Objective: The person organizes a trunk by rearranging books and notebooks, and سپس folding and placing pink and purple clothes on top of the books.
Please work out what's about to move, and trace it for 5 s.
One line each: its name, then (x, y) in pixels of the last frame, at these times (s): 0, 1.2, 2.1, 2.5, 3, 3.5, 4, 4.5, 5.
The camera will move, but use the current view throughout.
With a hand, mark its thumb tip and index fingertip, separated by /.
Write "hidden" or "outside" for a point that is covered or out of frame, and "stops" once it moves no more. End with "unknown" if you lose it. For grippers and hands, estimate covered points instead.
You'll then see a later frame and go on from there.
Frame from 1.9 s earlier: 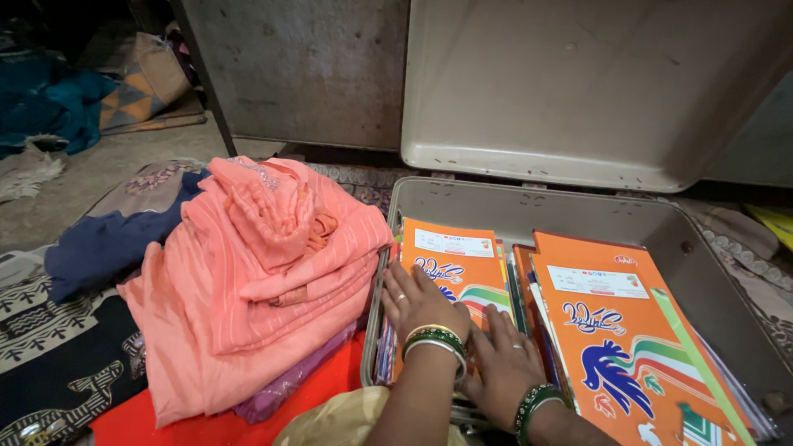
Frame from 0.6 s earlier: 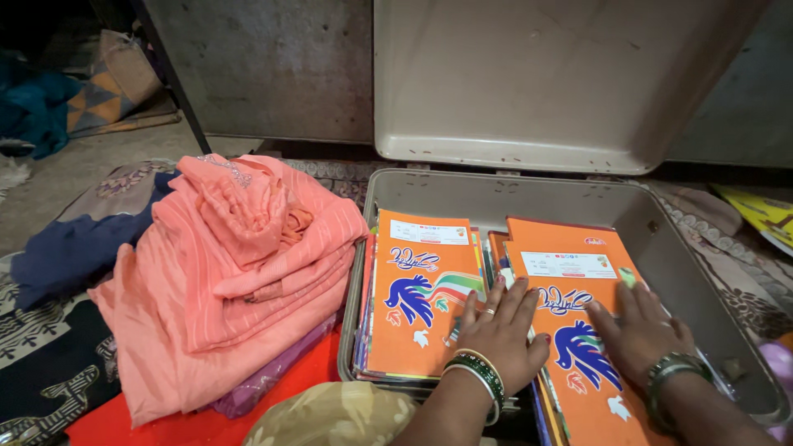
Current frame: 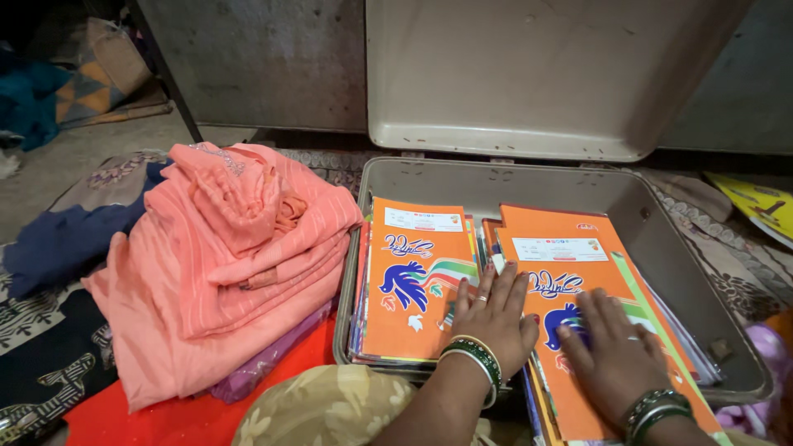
orange notebook with blue bird: (582, 328) (508, 300) (401, 266) (394, 264) (391, 264) (335, 187) stops
left hand: (533, 318)/(520, 272) (469, 284)/(450, 244) (369, 246)/(365, 224) (408, 254)/(372, 231) (417, 264)/(369, 237) (417, 277)/(375, 243) (516, 289)/(514, 259) (522, 309)/(515, 271) (519, 308)/(492, 262)
right hand: (563, 334)/(585, 291) (506, 302)/(549, 276) (407, 354)/(417, 294) (416, 354)/(425, 292) (419, 357)/(427, 297) (417, 356)/(430, 301) (513, 294)/(511, 267) (560, 299)/(577, 265) (594, 313)/(620, 293)

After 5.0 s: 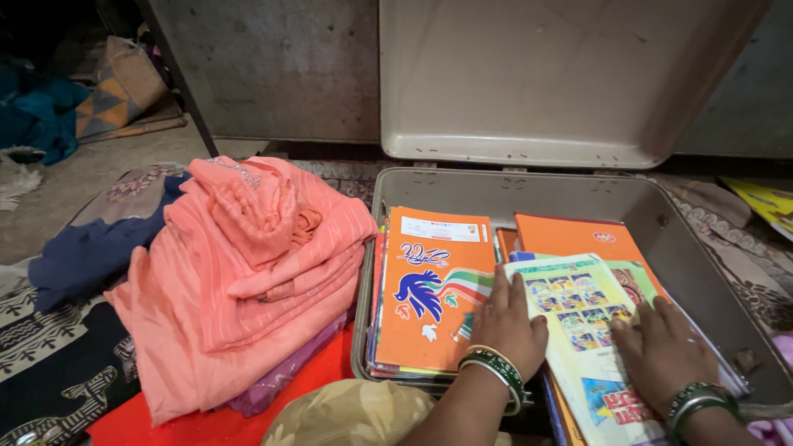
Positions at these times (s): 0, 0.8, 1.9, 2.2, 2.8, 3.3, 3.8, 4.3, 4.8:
worn booklet with picture-grid back: (585, 341) (501, 300) (441, 274) (430, 274) (434, 282) (430, 295) (429, 301) (435, 301) (446, 294)
left hand: (541, 321)/(511, 274) (433, 231)/(440, 220) (409, 270)/(411, 235) (396, 260)/(398, 237) (425, 264)/(401, 249) (436, 288)/(394, 268) (439, 305)/(395, 272) (425, 293)/(391, 256) (411, 293)/(391, 253)
right hand: (617, 326)/(643, 305) (544, 279)/(534, 275) (504, 294)/(505, 259) (499, 295)/(499, 254) (464, 315)/(494, 257) (468, 331)/(488, 272) (479, 335)/(488, 282) (462, 324)/(487, 289) (455, 331)/(478, 297)

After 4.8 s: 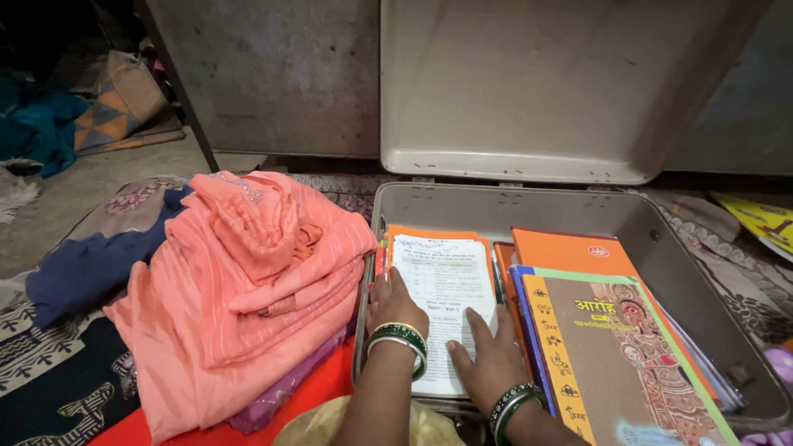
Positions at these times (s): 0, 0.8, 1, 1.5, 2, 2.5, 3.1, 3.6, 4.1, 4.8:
brown textbook with yellow spine: (613, 362) (613, 362) (613, 362) (610, 359) (596, 347) (516, 340) (447, 300) (439, 303) stops
left hand: (408, 308)/(387, 268) (537, 349)/(535, 314) (543, 359)/(534, 315) (547, 363)/(536, 319) (549, 358)/(508, 302) (469, 297)/(437, 263) (392, 255)/(384, 225) (391, 258)/(384, 229) (406, 273)/(391, 243) (546, 361)/(545, 325)
right hand: (452, 345)/(474, 311) (549, 334)/(551, 302) (574, 332)/(579, 298) (614, 335)/(643, 328) (582, 333)/(607, 313) (514, 316)/(537, 289) (457, 314)/(467, 268) (452, 320)/(457, 283) (458, 320)/(464, 288) (615, 338)/(639, 312)

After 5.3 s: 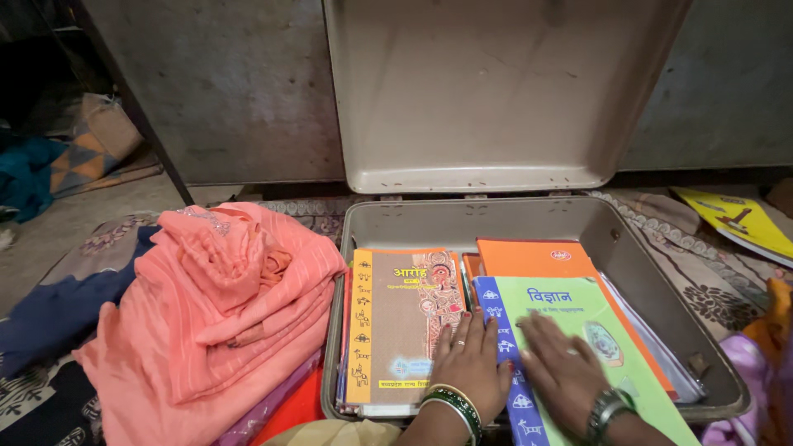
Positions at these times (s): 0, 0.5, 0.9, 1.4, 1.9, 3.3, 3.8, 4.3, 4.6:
green textbook with blue spine: (572, 359) (572, 359) (572, 359) (572, 359) (568, 367) (413, 305) (463, 293) (560, 320) (554, 321)
left hand: (506, 367)/(487, 318) (507, 366)/(489, 320) (509, 364)/(491, 319) (506, 366)/(498, 324) (504, 366)/(498, 325) (377, 294)/(366, 265) (420, 288)/(401, 252) (524, 351)/(498, 300) (528, 348)/(495, 298)
right hand: (527, 356)/(527, 318) (522, 298)/(535, 271) (591, 322)/(622, 301) (516, 396)/(524, 343) (617, 365)/(651, 359) (463, 311)/(470, 295) (515, 295)/(517, 282) (612, 329)/(609, 317) (610, 328)/(620, 310)

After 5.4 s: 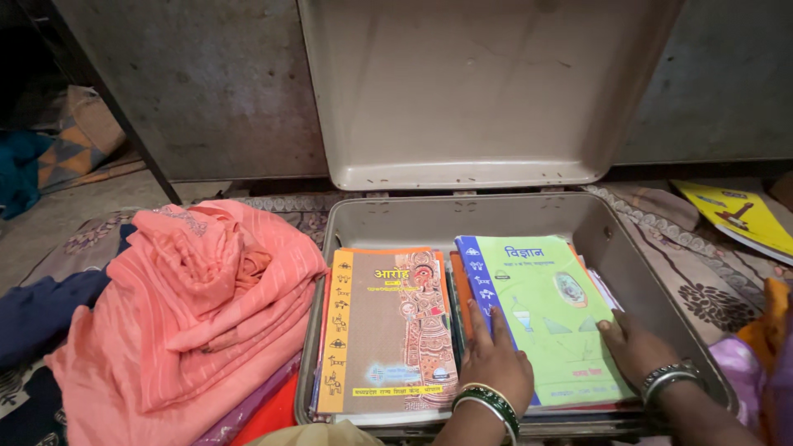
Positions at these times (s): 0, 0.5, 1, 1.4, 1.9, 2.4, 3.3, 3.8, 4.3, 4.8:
green textbook with blue spine: (543, 320) (540, 320) (527, 271) stops
yellow guitar notebook: (734, 217) (734, 217) (734, 217) (734, 217) (734, 217) (734, 217) (748, 224) (752, 238) (733, 255) (732, 223)
left hand: (521, 354)/(489, 307) (514, 351)/(485, 305) (562, 356)/(537, 314) (634, 316)/(621, 281) (711, 279)/(709, 245) (692, 288)/(699, 248) (702, 279)/(701, 242) (693, 272)/(690, 239) (685, 277)/(660, 253) (732, 256)/(713, 220)
right hand: (599, 326)/(616, 312) (589, 332)/(608, 313) (576, 340)/(592, 310) (638, 315)/(636, 288) (715, 274)/(717, 254) (709, 259)/(733, 233) (705, 269)/(716, 253) (692, 265)/(709, 246) (697, 279)/(709, 255) (730, 260)/(748, 249)

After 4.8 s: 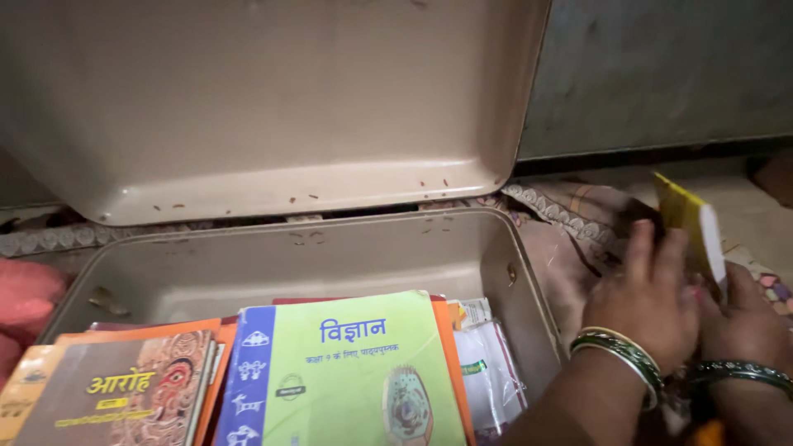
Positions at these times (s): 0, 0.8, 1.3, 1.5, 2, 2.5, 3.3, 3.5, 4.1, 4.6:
yellow guitar notebook: (689, 235) (381, 422) outside outside outside outside stops
left hand: (688, 295)/(659, 233) (362, 309)/(369, 266) (243, 406)/(235, 323) (266, 415)/(251, 344) (266, 427)/(254, 355) outside/(271, 375) outside outside outside outside
right hand: (690, 287)/(715, 267) outside outside outside outside outside outside outside outside outside

